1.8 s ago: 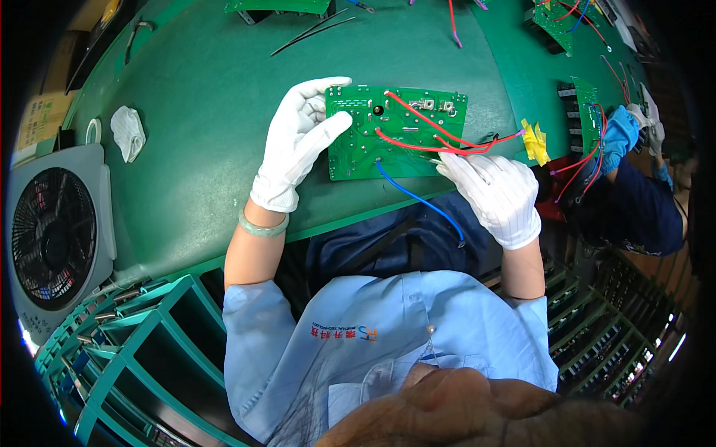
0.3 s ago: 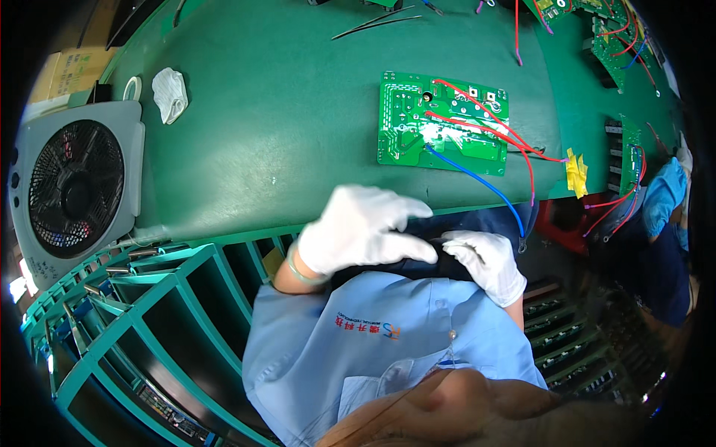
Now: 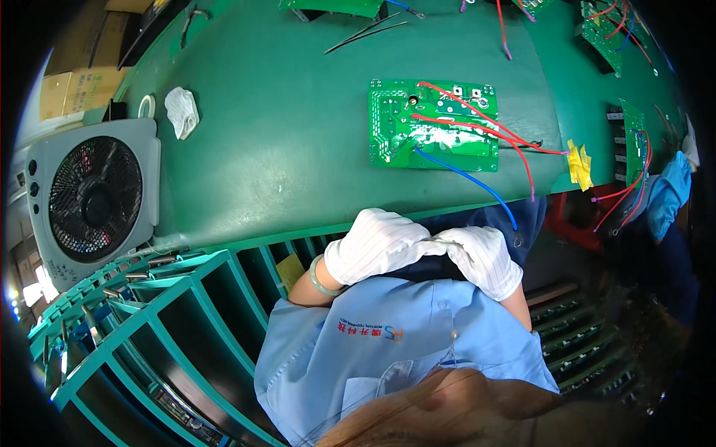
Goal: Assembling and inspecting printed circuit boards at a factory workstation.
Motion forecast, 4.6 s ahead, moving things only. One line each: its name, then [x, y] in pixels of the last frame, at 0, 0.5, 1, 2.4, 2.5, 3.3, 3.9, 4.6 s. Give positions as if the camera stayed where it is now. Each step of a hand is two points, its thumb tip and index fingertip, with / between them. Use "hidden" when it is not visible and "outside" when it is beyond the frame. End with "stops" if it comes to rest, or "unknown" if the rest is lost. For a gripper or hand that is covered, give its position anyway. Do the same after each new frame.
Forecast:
green circuit board with capacitors and wires: [433, 124] [433, 124] [438, 121] [435, 169] [436, 173] [433, 178] [434, 125] [430, 124]
flat blade scraper with wrapped handle: [448, 236] [461, 230] [455, 229] [519, 204] [520, 207] [512, 217] [530, 123] [522, 126]
left hand: [435, 248]/[416, 243] [399, 185]/[364, 112] [391, 167]/[404, 98] [406, 213]/[392, 147] [405, 216]/[396, 159] [399, 222]/[377, 154] [379, 87]/[402, 67] [348, 76]/[389, 73]
right hand: [446, 248]/[445, 237] [473, 242]/[475, 236] [464, 242]/[467, 232] [489, 197]/[488, 180] [489, 201]/[488, 185] [483, 214]/[500, 172] [506, 128]/[495, 110] [496, 135]/[487, 127]

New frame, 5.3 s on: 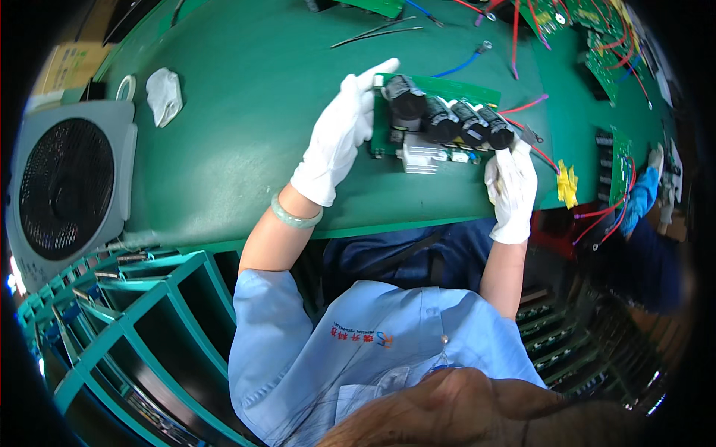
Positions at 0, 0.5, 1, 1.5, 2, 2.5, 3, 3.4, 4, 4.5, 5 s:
green circuit board with capacitors and wires: [441, 123] [445, 128] [445, 127] [441, 124] [440, 122] [437, 123] [434, 130] [434, 132] [434, 135] [434, 138] [430, 129]
flat blade scraper with wrapped handle: [522, 143] [536, 157] [538, 154] [532, 151] [533, 150] [530, 150] [528, 150] [526, 154] [505, 173] [471, 186] [541, 180]
left hand: [351, 74]/[390, 71] [392, 108]/[399, 84] [381, 100]/[396, 80] [350, 77]/[395, 78] [326, 66]/[397, 77] [324, 67]/[397, 77] [334, 68]/[396, 83] [392, 134]/[394, 80] [405, 130]/[384, 82] [409, 125]/[386, 79] [406, 109]/[387, 75]
right hand: [503, 137]/[495, 131] [515, 154]/[506, 139] [515, 152]/[513, 132] [509, 148]/[509, 127] [507, 150]/[505, 129] [506, 149]/[501, 129] [501, 150]/[495, 136] [493, 157]/[489, 145] [480, 179]/[473, 173] [461, 190]/[444, 162] [511, 177]/[504, 163]

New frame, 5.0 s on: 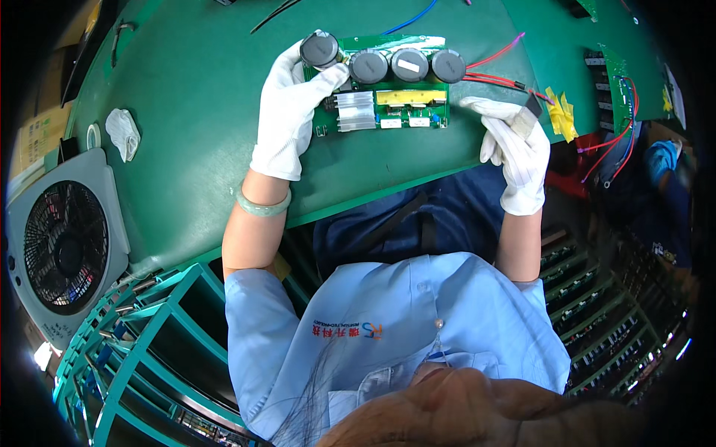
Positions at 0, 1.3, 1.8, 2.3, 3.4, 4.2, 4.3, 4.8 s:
green circuit board with capacitors and wires: [380, 84] [385, 91] [386, 93] [385, 92] [382, 89] [381, 93] [382, 96] [385, 98]
flat blade scraper with wrapped handle: [527, 115] [426, 125] [430, 122] [459, 151] [462, 159] [470, 150] [445, 163] [420, 162]
left hand: [343, 70]/[319, 41] [353, 79]/[317, 46] [350, 78]/[315, 48] [342, 83]/[314, 43] [343, 77]/[314, 40] [343, 80]/[315, 45] [342, 82]/[311, 45] [348, 89]/[316, 44]
right hand: [489, 117]/[477, 103] [441, 140]/[449, 118] [442, 139]/[452, 119] [458, 169]/[465, 132] [460, 162]/[457, 146] [457, 147]/[441, 149] [457, 157]/[444, 154] [435, 161]/[426, 158]

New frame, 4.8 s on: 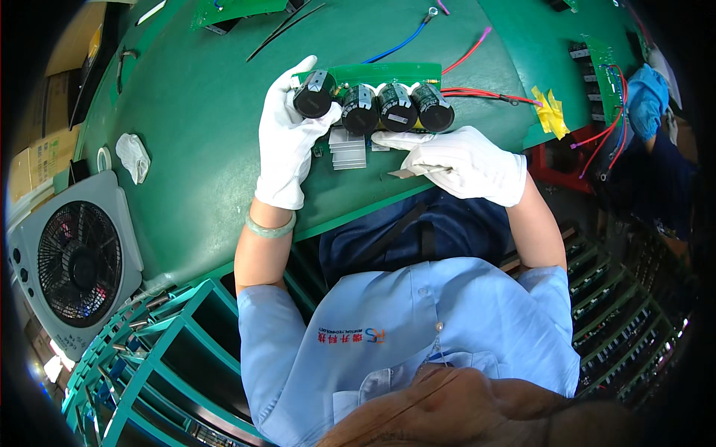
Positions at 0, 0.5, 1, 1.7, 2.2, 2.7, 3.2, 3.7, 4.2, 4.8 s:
flat blade scraper with wrapped handle: [412, 172] [444, 166] [484, 162] hidden hidden hidden hidden hidden hidden [440, 108]
strip of yellow tape: [399, 119] [399, 119] [399, 119] [399, 119] [405, 118] [388, 135] [550, 118] hidden hidden hidden
left hand: [339, 108]/[307, 68] [338, 112]/[306, 68] [344, 123]/[309, 70] [336, 97]/[312, 61] [336, 95]/[313, 60] [339, 93]/[315, 60] [351, 109]/[313, 66] [349, 107]/[317, 67] [352, 122]/[318, 70] [338, 99]/[316, 69]
right hand: [427, 170]/[418, 168] [438, 169]/[432, 169] [474, 172]/[474, 146] [458, 113]/[461, 99] [452, 117]/[456, 107] [428, 149]/[463, 158] [551, 125]/[568, 142] [480, 173]/[479, 160] [451, 175]/[456, 166] [461, 129]/[445, 107]

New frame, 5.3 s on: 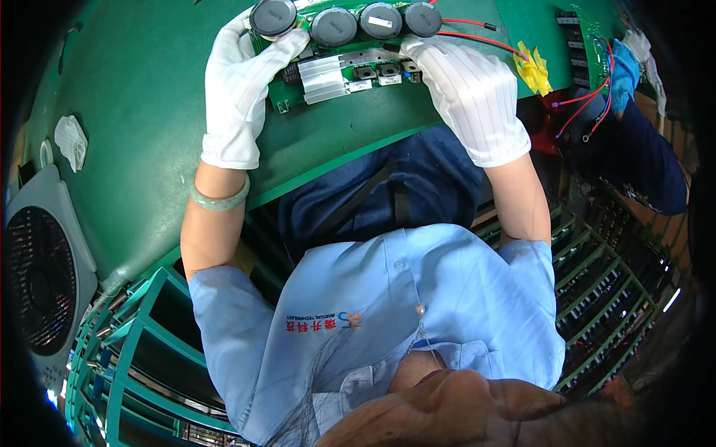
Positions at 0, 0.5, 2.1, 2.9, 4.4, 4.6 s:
green circuit board with capacitors and wires: [345, 49] [340, 45] [250, 1] [318, 34] [315, 43] [315, 42]
flat blade scraper with wrapped handle: [394, 49] [462, 40] [285, 50] [423, 16] [356, 77] [354, 76]
left hand: [288, 36]/[265, 10] [294, 42]/[254, 0] [211, 19]/outside [265, 28]/[246, 16] [276, 39]/[253, 21] [272, 39]/[255, 20]
right hand: [435, 67]/[420, 53] [469, 56]/[476, 42] [284, 93]/[265, 92] [403, 28]/[396, 20] [374, 112]/[361, 79] [374, 112]/[361, 79]

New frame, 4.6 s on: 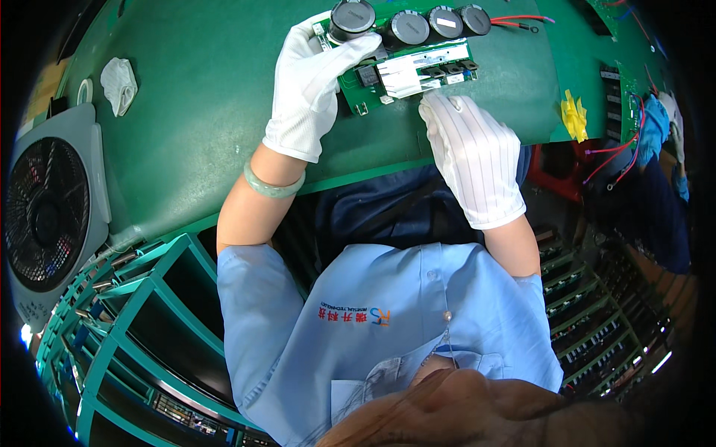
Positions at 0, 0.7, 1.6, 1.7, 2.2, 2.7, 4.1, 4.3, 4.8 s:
green circuit board with capacitors and wires: [401, 53] [402, 54] [401, 54] [401, 55] [397, 53] [401, 54] [514, 103] [505, 86] outside
flat blade scraper with wrapped handle: [428, 93] [430, 95] [416, 102] [416, 103] [411, 102] [423, 99] [377, 105] [376, 105] [442, 130]
left hand: [366, 39]/[347, 17] [366, 41]/[348, 17] [369, 43]/[341, 16] [369, 42]/[343, 15] [364, 41]/[341, 18] [358, 39]/[339, 21] [588, 142]/[586, 106] [580, 118]/[574, 90] [302, 19]/outside
right hand: [439, 128]/[435, 96] [434, 124]/[432, 103] [426, 122]/[429, 97] [424, 120]/[429, 98] [415, 115]/[422, 122] [422, 114]/[416, 118] [378, 116]/[376, 116] [375, 124]/[372, 124] [435, 135]/[427, 135]

